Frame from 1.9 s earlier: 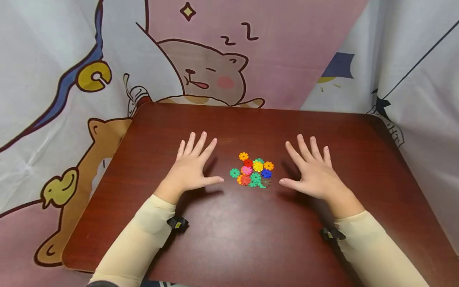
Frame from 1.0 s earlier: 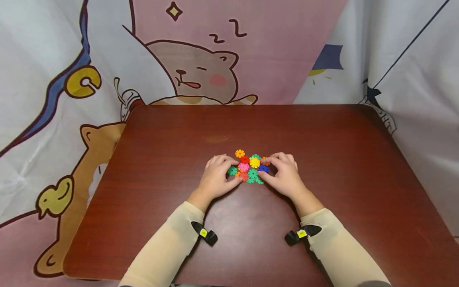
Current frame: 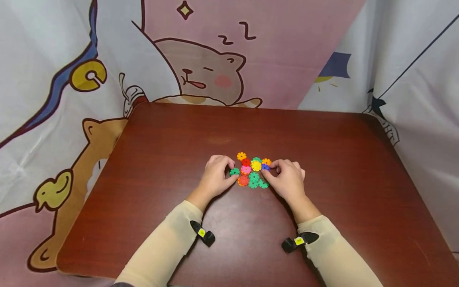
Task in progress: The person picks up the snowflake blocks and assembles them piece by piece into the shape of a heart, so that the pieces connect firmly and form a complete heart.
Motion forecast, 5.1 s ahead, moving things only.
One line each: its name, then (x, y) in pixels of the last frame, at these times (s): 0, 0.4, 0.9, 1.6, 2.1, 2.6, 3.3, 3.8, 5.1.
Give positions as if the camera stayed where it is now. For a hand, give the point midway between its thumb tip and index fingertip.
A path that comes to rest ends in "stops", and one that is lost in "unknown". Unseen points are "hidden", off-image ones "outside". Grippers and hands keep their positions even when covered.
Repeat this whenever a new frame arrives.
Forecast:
green snowflake block: (235, 172) (236, 169) (237, 166) (241, 169) (242, 171) (242, 172) (242, 173) (237, 163) (238, 158)
blue snowflake block: (265, 167) (268, 167) (271, 166) (253, 169) (251, 171) (250, 174) (248, 175) (244, 164) (245, 159)
green snowflake block: (254, 177) (254, 177) (254, 177) hidden hidden hidden hidden (252, 176) (255, 158)
left hand: (240, 172) (243, 170) (243, 168) (246, 170) (246, 171) (247, 172) (247, 173) (241, 163) (243, 158)
right hand: (272, 171) (273, 169) (275, 166) (260, 173) (258, 174) (256, 177) (255, 179) (258, 179) (260, 155)

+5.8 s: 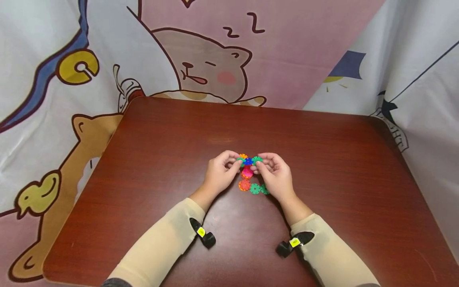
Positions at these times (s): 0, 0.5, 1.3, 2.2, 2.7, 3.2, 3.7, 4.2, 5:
green snowflake block: (241, 161) (244, 160) (237, 165) (234, 159) (231, 157) (230, 157) (228, 152) (236, 151) (241, 153)
blue snowflake block: (248, 162) (249, 162) (246, 165) (243, 158) (241, 158) (238, 160) (235, 156) (241, 159) (244, 161)
green snowflake block: (257, 161) (256, 160) (255, 162) (251, 157) (248, 156) (246, 162) (241, 160) (246, 165) (248, 168)
orange snowflake block: hidden hidden hidden (271, 166) (270, 164) (269, 164) (269, 162) (264, 161) (257, 165)
right hand: (262, 160) (262, 160) (265, 160) (275, 165) (275, 165) (275, 165) (273, 163) (267, 162) (261, 167)

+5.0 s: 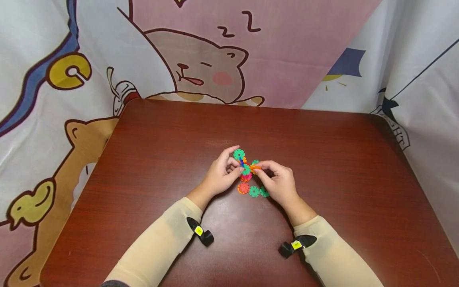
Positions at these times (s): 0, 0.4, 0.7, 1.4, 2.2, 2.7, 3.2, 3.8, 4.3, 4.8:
green snowflake block: (246, 170) (245, 170) (244, 171) (245, 172) (243, 168) (242, 168) (242, 166) (242, 164) stops
orange snowflake block: (255, 167) (253, 169) (252, 170) (250, 172) (248, 168) (249, 169) (248, 168) (248, 166) stops
right hand: (259, 170) (257, 173) (257, 173) (256, 176) (266, 166) (262, 169) (261, 167) (263, 168) (266, 164) (267, 162)

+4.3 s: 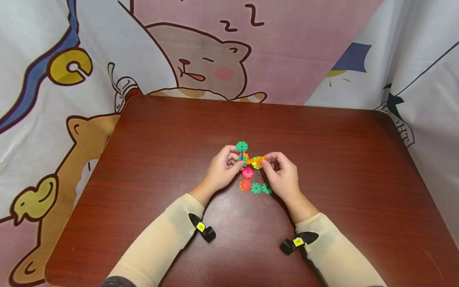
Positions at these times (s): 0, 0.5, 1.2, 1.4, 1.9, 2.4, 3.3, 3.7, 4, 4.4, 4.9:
green snowflake block: (242, 147) (241, 146) (241, 148) (242, 149) (243, 152) (242, 153) (241, 154) (242, 154) (243, 151) (242, 150) (235, 161)
blue snowflake block: (242, 155) (241, 155) (242, 156) (242, 157) (243, 160) (244, 161) (243, 162) (243, 161) (244, 159) (243, 159) (241, 169)
green snowflake block: (243, 160) (242, 160) (243, 161) (243, 162) (243, 164) (244, 163) (244, 164) (244, 164) (244, 163) (243, 163) (246, 172)

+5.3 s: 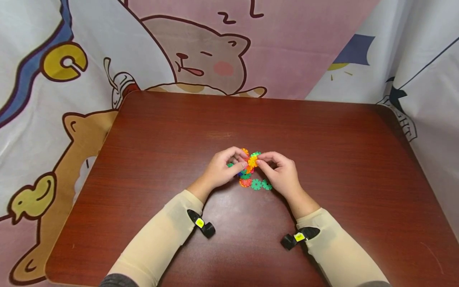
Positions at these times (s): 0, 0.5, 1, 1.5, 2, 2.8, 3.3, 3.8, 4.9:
green snowflake block: (231, 166) (232, 172) (233, 179) stops

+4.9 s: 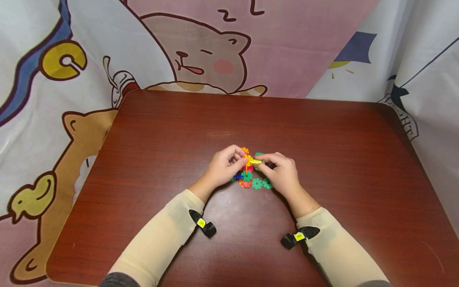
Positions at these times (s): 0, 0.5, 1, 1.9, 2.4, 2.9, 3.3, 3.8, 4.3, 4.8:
green snowflake block: (233, 179) (233, 177) (233, 177) (232, 179) (233, 183) (241, 187) (251, 198) (256, 198) (246, 196) (245, 196)
blue snowflake block: (239, 176) (240, 174) (240, 173) (240, 175) (242, 181) (249, 182) (255, 190) (258, 190) (252, 188) (250, 189)
green snowflake block: (247, 176) (248, 171) (248, 171) (248, 174) (249, 178) (254, 176) (259, 183) (261, 184) (257, 183) (256, 182)
orange snowflake block: (247, 168) (246, 164) (246, 164) (247, 167) (248, 170) (250, 169) (252, 178) (254, 179) (250, 176) (248, 176)
amber snowflake block: (248, 161) (246, 157) (246, 157) (246, 159) (245, 161) (245, 161) (245, 175) (248, 176) (244, 169) (242, 169)
right hand: (261, 161) (272, 151) (271, 152) (267, 154) (265, 154) (265, 154) (260, 158) (266, 154) stops

